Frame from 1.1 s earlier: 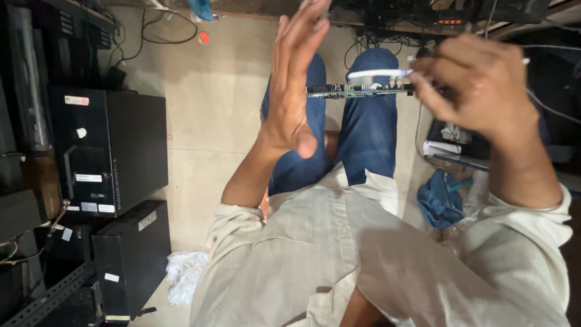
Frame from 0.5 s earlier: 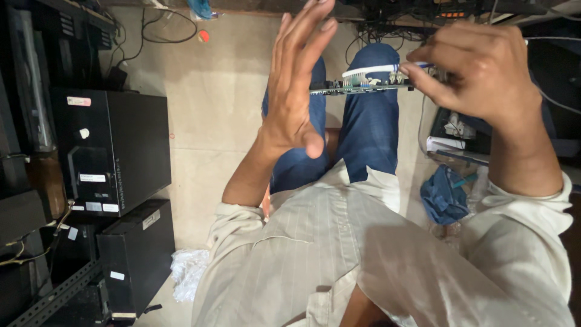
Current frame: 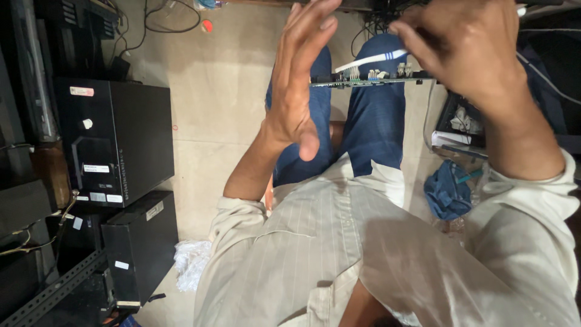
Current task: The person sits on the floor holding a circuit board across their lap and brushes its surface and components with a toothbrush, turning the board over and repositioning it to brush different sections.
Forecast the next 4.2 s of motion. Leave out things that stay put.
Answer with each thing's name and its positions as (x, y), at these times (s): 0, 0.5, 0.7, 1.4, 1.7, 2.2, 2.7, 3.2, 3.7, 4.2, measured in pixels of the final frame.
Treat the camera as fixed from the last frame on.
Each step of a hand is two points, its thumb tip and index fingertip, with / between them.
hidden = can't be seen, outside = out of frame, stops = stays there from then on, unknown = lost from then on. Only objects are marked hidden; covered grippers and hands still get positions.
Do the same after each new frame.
white and blue toothbrush: (425, 45) (382, 66) (396, 62) (391, 64) (394, 65) (397, 52) (421, 64) (400, 71) (485, 81) (485, 74)
left hand: (308, 155)/(330, 22) (302, 164)/(326, 35) (305, 163)/(332, 32) (305, 172)/(329, 42) (307, 172)/(330, 42) (302, 160)/(322, 32) (311, 151)/(321, 27) (339, 138)/(336, 23) (353, 123)/(354, 25) (370, 101)/(351, 48)
right hand: (405, 32)/(416, 31) (345, 57)/(371, 60) (363, 51)/(378, 51) (355, 52)/(370, 55) (359, 53)/(374, 55) (373, 47)/(395, 47) (396, 67)/(425, 68) (381, 73)/(401, 71) (468, 91)/(483, 79) (467, 80)/(483, 71)

